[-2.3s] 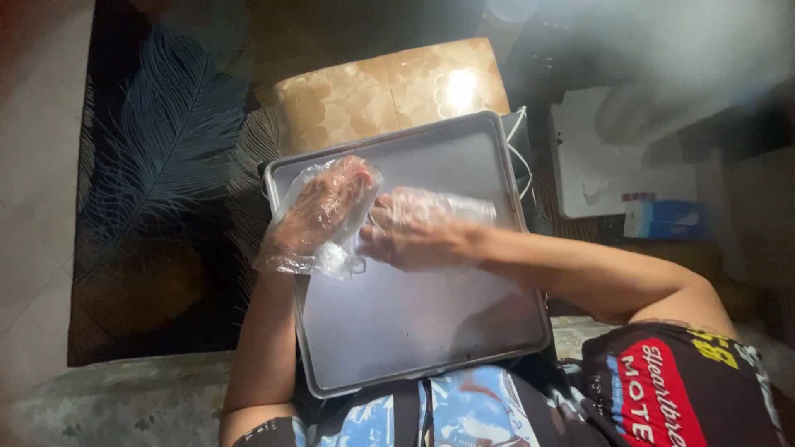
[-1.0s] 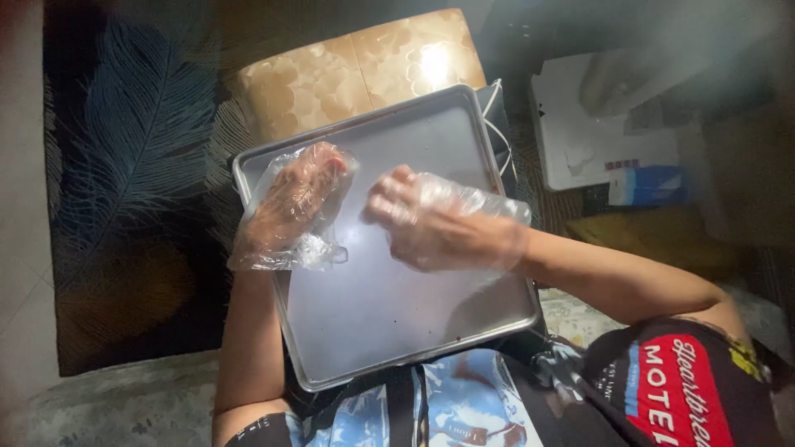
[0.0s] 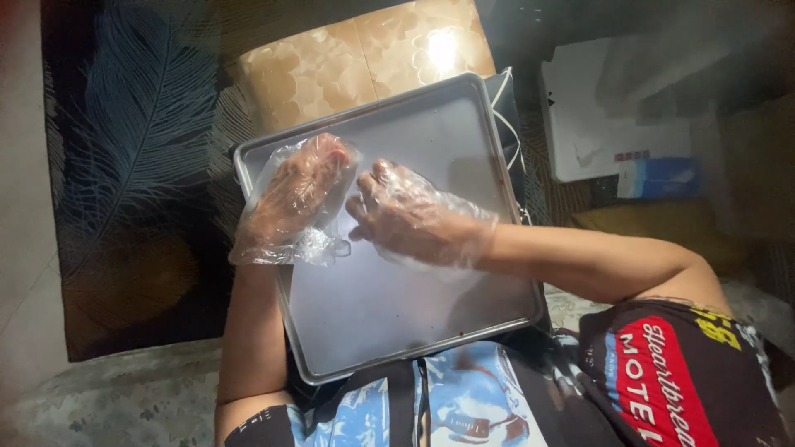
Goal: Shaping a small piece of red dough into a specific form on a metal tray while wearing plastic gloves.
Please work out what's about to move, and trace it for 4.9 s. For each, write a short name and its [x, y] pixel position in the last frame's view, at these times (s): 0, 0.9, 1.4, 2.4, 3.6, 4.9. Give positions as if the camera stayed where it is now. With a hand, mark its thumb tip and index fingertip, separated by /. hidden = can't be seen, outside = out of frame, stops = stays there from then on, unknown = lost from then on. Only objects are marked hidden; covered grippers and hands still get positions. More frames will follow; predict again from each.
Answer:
red dough ball: [364, 217] [406, 177] [403, 220] [401, 195] hidden hidden
left hand: [353, 145]/[359, 158] [429, 222]/[415, 185] [420, 214]/[398, 212] [427, 229]/[419, 208] [433, 220]/[428, 222] [434, 252]/[427, 236]
right hand: [354, 233]/[366, 213] [469, 195]/[412, 157] [445, 164]/[419, 161] [433, 171]/[408, 164] [430, 194]/[399, 173] [453, 207]/[409, 175]

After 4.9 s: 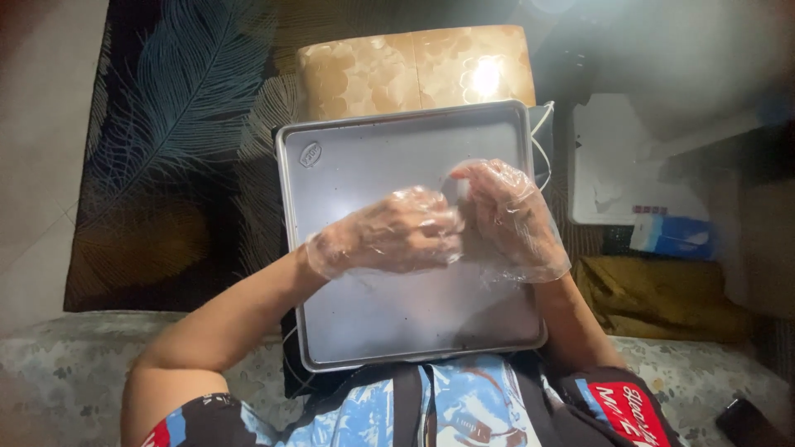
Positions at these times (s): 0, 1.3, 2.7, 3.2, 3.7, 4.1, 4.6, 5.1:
red dough ball: hidden [441, 239] hidden [433, 202] hidden hidden hidden [398, 204]
left hand: [457, 259]/[453, 243] [457, 243]/[435, 235] [453, 220]/[452, 218] [438, 210]/[459, 208] [458, 222]/[433, 228] [456, 244]/[442, 242] [463, 236]/[454, 220] [304, 236]/[369, 161]
right hand: [493, 214]/[452, 180] [476, 209]/[444, 174] [488, 195]/[453, 179] [477, 195]/[468, 169] [483, 198]/[455, 174] [470, 198]/[459, 167] [457, 196]/[460, 163] [406, 192]/[364, 194]

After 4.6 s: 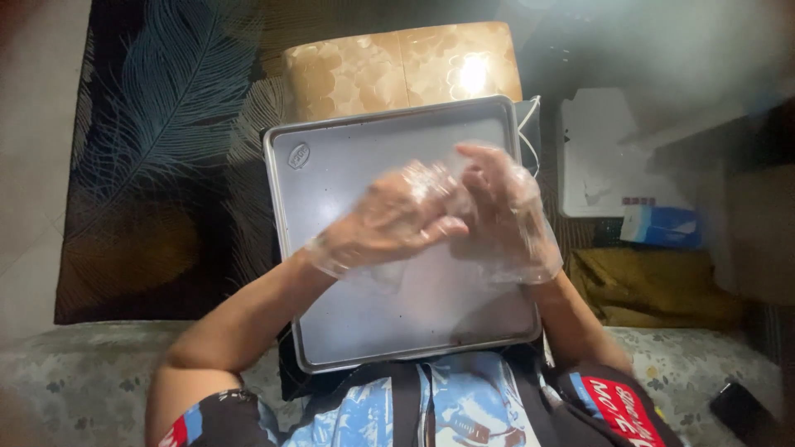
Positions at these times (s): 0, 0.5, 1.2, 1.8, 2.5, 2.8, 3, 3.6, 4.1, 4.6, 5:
red dough ball: hidden [389, 198] hidden hidden [408, 220] [394, 233] [385, 225] [389, 222] [394, 218] [384, 227] [398, 227]
left hand: [454, 227]/[445, 212] [295, 230]/[358, 153] [389, 130]/[393, 160] [389, 135]/[391, 166] [387, 143]/[391, 168] [389, 164]/[393, 160] [387, 137]/[394, 177] [384, 136]/[393, 175] [353, 157]/[373, 164] [351, 160]/[376, 152] [345, 162]/[377, 143]
right hand: [447, 187]/[449, 155] [397, 186]/[355, 188] [401, 241]/[426, 221] [396, 246]/[418, 239] [379, 240]/[399, 216] [388, 222]/[375, 233] [358, 235]/[378, 221] [360, 266]/[362, 246] [382, 247]/[392, 223] [360, 240]/[379, 224] [399, 257]/[378, 251]

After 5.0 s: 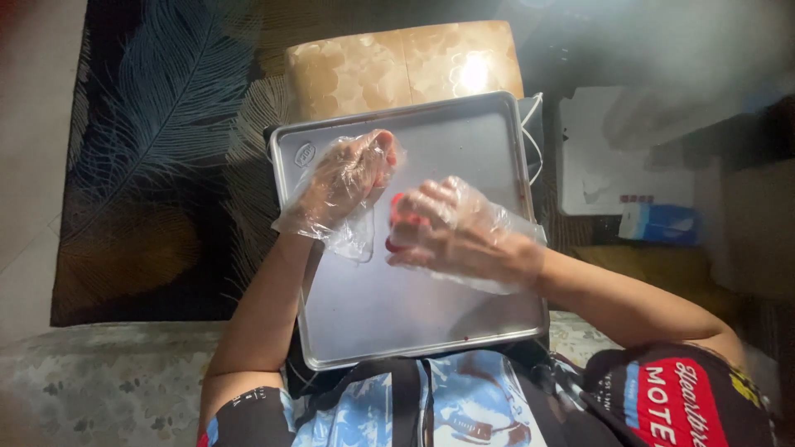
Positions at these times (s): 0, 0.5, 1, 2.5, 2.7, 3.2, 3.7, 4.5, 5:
red dough ball: [404, 221] [389, 213] hidden hidden hidden hidden hidden [386, 229] [390, 220]
left hand: [352, 156]/[382, 136] [366, 156]/[391, 147] [382, 154]/[395, 154] [377, 132]/[387, 167] [344, 149]/[369, 150] [395, 144]/[388, 151] [375, 164]/[369, 140] [382, 124]/[397, 165] [383, 125]/[397, 165]
right hand: [405, 251]/[385, 245] [365, 230]/[386, 227] [390, 232]/[401, 216] [382, 255]/[367, 233] [398, 233]/[365, 234] [417, 224]/[417, 228] [386, 226]/[400, 229] [366, 242]/[382, 235] [389, 242]/[403, 213]

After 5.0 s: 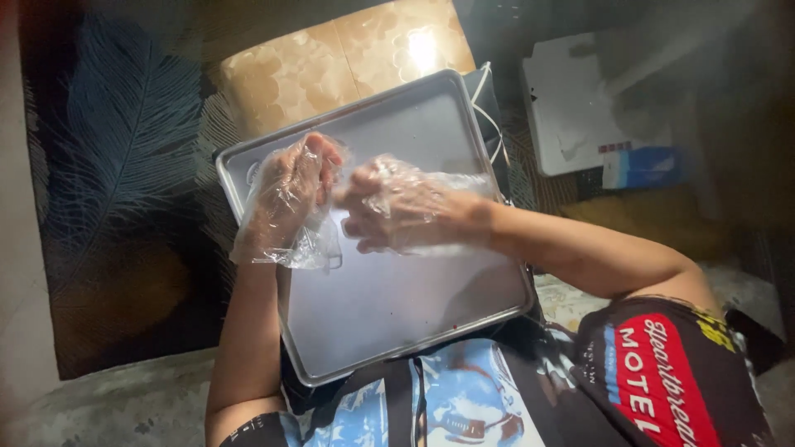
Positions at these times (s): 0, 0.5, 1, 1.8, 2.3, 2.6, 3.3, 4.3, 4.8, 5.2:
red dough ball: [352, 224] [356, 214] hidden hidden hidden hidden [356, 211] [380, 206] [390, 204] [374, 178]
left hand: [318, 131]/[347, 167] [311, 127]/[341, 164] [309, 127]/[339, 162] [313, 131]/[343, 169] [313, 136]/[329, 155] [308, 142]/[334, 158] [357, 177]/[354, 161] [414, 225]/[399, 225] [410, 204]/[388, 192] [403, 199]/[403, 195]
right hand: [353, 248]/[361, 216] [338, 230]/[344, 214] [337, 271]/[339, 251] [347, 234]/[349, 233] [335, 230]/[353, 230] [374, 219]/[389, 223] [362, 222]/[348, 202] [401, 177]/[387, 171] [410, 176]/[395, 173] [411, 174]/[396, 173]

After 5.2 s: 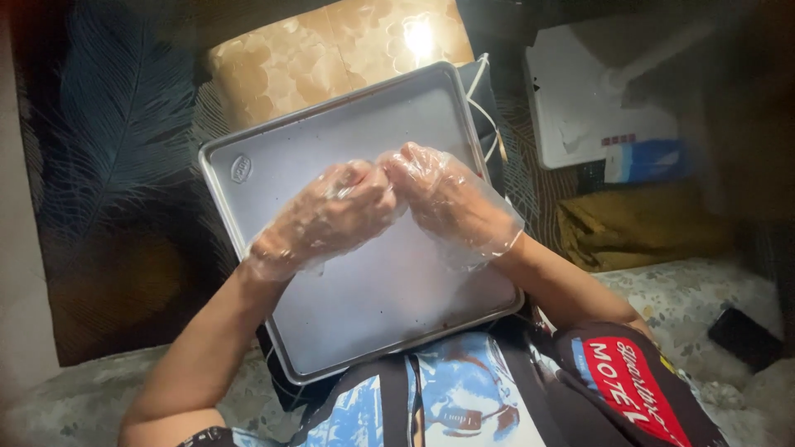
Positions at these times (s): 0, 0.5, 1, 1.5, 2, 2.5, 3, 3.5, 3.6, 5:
red dough ball: [363, 184] [360, 190] [357, 197] [355, 203] [350, 215] [345, 226] [341, 235] hidden hidden [359, 223]
left hand: [392, 205]/[392, 201] [393, 188]/[368, 204] [388, 199]/[379, 195] [367, 189]/[362, 179] [326, 178]/[329, 144] [324, 172]/[312, 142] [324, 162]/[330, 158] [320, 162]/[332, 155] [321, 167]/[331, 157] [322, 170]/[345, 156]
right hand: [402, 178]/[387, 177] [402, 181]/[389, 177] [395, 177]/[388, 178] [375, 196]/[373, 186] [304, 245]/[286, 218] [346, 269]/[347, 264] [324, 252]/[343, 234] [346, 250]/[323, 236] [347, 227]/[335, 224] [333, 272]/[352, 236]

